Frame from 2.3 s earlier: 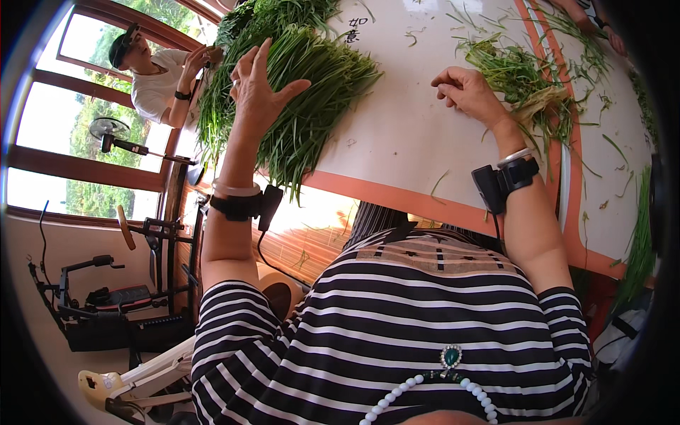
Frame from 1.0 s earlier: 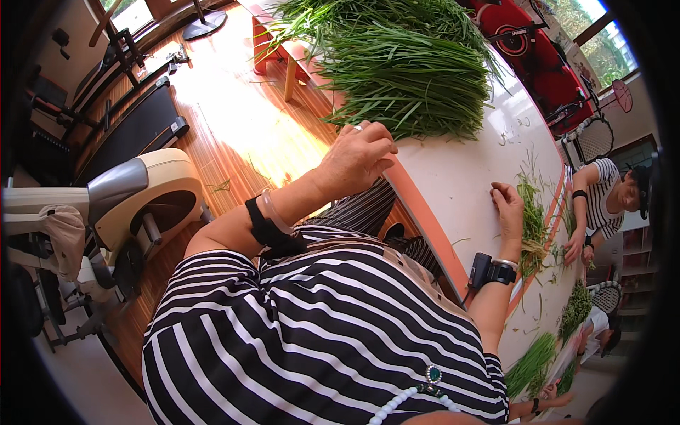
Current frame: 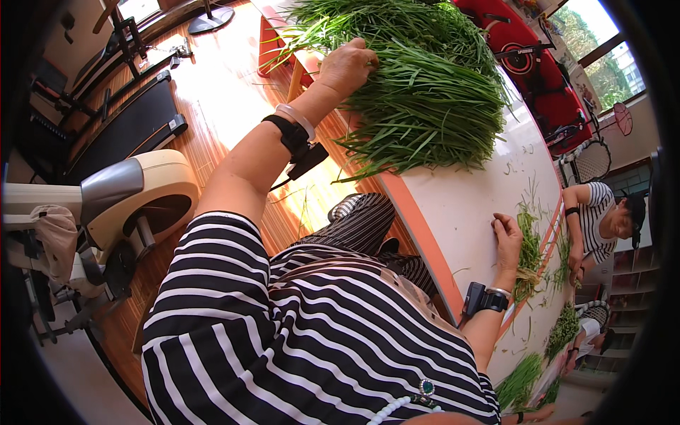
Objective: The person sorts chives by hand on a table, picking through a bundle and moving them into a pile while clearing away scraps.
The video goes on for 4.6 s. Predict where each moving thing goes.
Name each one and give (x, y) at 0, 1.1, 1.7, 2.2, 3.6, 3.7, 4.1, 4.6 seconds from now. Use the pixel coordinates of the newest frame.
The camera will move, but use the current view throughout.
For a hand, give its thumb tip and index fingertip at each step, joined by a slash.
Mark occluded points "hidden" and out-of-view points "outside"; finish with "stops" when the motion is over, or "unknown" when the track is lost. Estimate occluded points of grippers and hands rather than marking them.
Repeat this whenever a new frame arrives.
bunch of green and yellow chive scraps: (528, 253) (528, 253) (528, 253) (528, 253) (502, 242) (504, 249) (511, 247) (509, 239)
left hand: (371, 66)/(372, 62) (364, 81)/(361, 80) (363, 89)/(363, 87) (291, 113)/(287, 114) (536, 225)/(536, 202) (540, 246)/(539, 226) (515, 331)/(526, 322) (529, 276)/(533, 271)
right hand: (496, 221)/(495, 215) (430, 151)/(436, 112) (378, 93)/(376, 93) (406, 114)/(403, 101) (478, 314)/(481, 312) stops

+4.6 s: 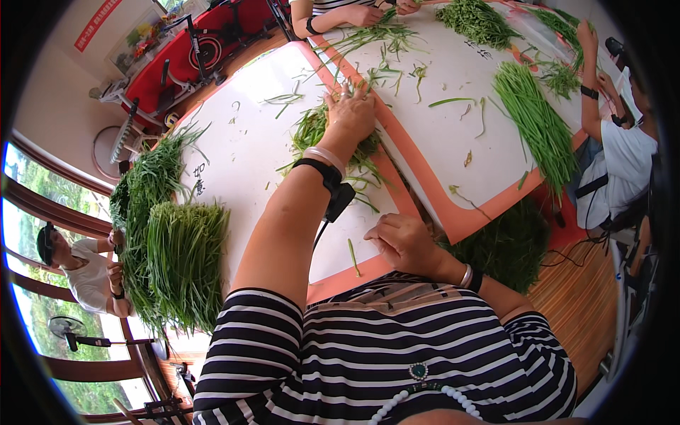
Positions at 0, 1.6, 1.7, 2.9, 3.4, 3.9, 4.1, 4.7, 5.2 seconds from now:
bunch of green and yellow chive scraps: (335, 130) (332, 156) (324, 157) (315, 148) (325, 155) (410, 146) (501, 227) (523, 410) (500, 345)
left hand: (373, 109)/(371, 98) (302, 146)/(308, 133) (292, 158)/(299, 150) (311, 171)/(300, 166) (327, 200)/(328, 162) (297, 212)/(304, 205) (311, 212)/(317, 208) (314, 201)/(318, 202) (409, 210)/(400, 208)
right hand: (378, 239)/(374, 237) (353, 203)/(341, 187) (344, 193)/(338, 180) (302, 171)/(319, 153) (299, 160)/(310, 149) (384, 155)/(387, 162) (491, 230)/(488, 226) (532, 399)/(532, 399) (508, 356)/(511, 351)

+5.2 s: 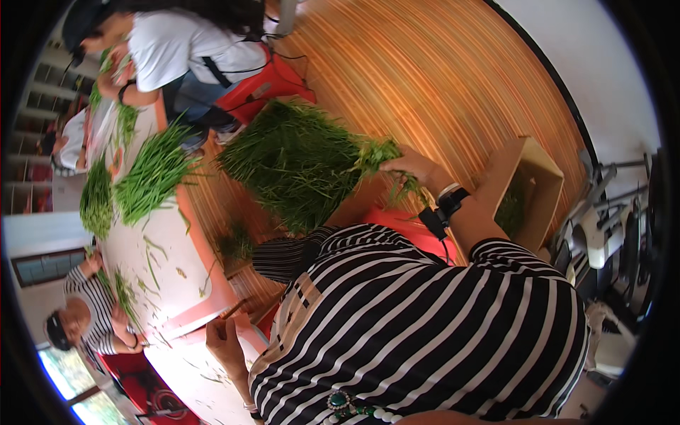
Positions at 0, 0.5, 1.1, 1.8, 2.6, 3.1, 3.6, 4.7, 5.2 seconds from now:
bunch of green and yellow chive scraps: (385, 161) (517, 201) hidden hidden hidden hidden hidden hidden hidden
small clump of leftover chive bits: (230, 376) (230, 376) (230, 376) (230, 376) (219, 380) (211, 371) (197, 362) stops
left hand: (228, 320)/(227, 328) (220, 326)/(220, 328) (250, 373)/(250, 375) (280, 389)/(284, 392) (256, 398)/(256, 398) (267, 399)/(268, 401) (276, 379)/(256, 394) (181, 370)/(178, 369) (233, 406)/(235, 404)
right hand: (387, 163)/(387, 151) (538, 170)/(555, 164) (263, 244)/(259, 245) (275, 361)/(275, 362) (253, 379)/(250, 382) (214, 370)/(212, 372) (228, 404)/(229, 406) (175, 365)/(174, 366) (221, 388)/(214, 390)

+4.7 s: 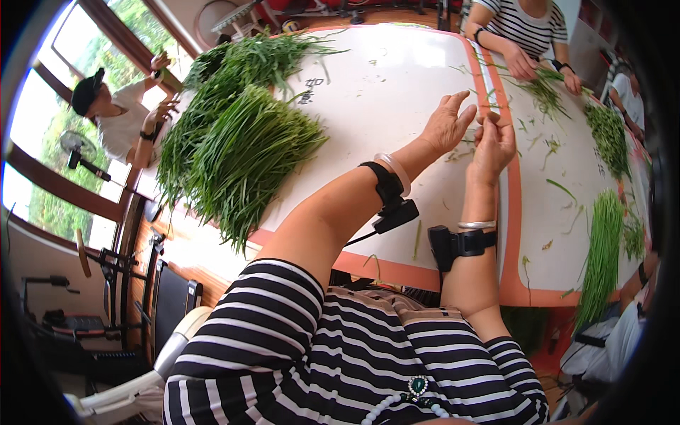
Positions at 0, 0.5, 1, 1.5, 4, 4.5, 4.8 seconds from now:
left hand: (472, 110)/(465, 96) (381, 120)/(379, 122) (389, 132)/(388, 135) (397, 134)/(392, 138) unknown
right hand: (486, 116)/(486, 112) (414, 131)/(416, 117) (410, 132)/(411, 131) (449, 131)/(449, 132) (424, 136)/(423, 137) (425, 146)/(424, 147) (425, 141)/(424, 141)

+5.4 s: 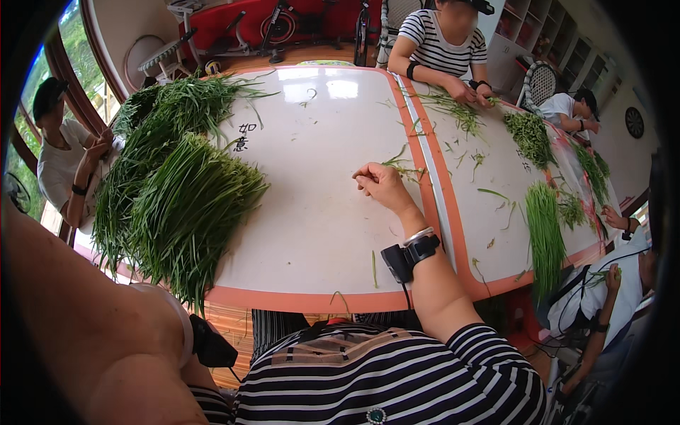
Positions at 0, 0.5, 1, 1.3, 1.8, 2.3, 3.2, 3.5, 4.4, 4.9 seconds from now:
left hand: (222, 308)/(79, 120) (322, 230)/(322, 208) (334, 243)/(337, 225) (354, 229)/(357, 213) (373, 215)/(374, 204) (370, 218)/(372, 207) (371, 218)/(374, 207) (364, 191)/(361, 197) (327, 225)/(322, 210) (193, 223)/(181, 204)
right hand: (359, 178)/(358, 179) (350, 182)/(348, 182) (380, 229)/(380, 222) (443, 225)/(446, 217) (531, 238)/(546, 231) (539, 218)/(544, 217) (487, 207)/(489, 201) (382, 204)/(380, 197) (360, 229)/(358, 211) (363, 228)/(360, 211)

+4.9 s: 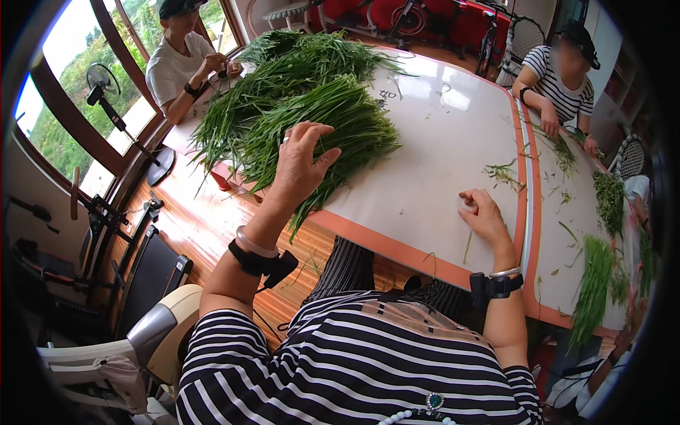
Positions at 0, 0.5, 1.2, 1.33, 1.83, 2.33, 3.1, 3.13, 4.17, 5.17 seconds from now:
small clump of leftover chive bits: (503, 173) (503, 173) (503, 173) (527, 188) (529, 192) (528, 193) (520, 192) (520, 188) (518, 181) (519, 177)
left hand: (330, 143)/(324, 123) (312, 93)/(300, 80) (345, 119)/(338, 89) (391, 213)/(405, 180) (444, 258)/(451, 247) (424, 243)/(422, 238) (423, 249)/(421, 243) (424, 249)/(421, 244) (423, 256)/(422, 248) (423, 256)/(423, 247)
right hand: (463, 210)/(464, 195) (439, 189)/(443, 166) (472, 177)/(469, 166) (496, 182)/(494, 178) (457, 248)/(459, 242) (519, 203)/(523, 198) (512, 204)/(512, 202) (514, 196)/(514, 194) (532, 162)/(525, 160) (525, 168)/(520, 158)

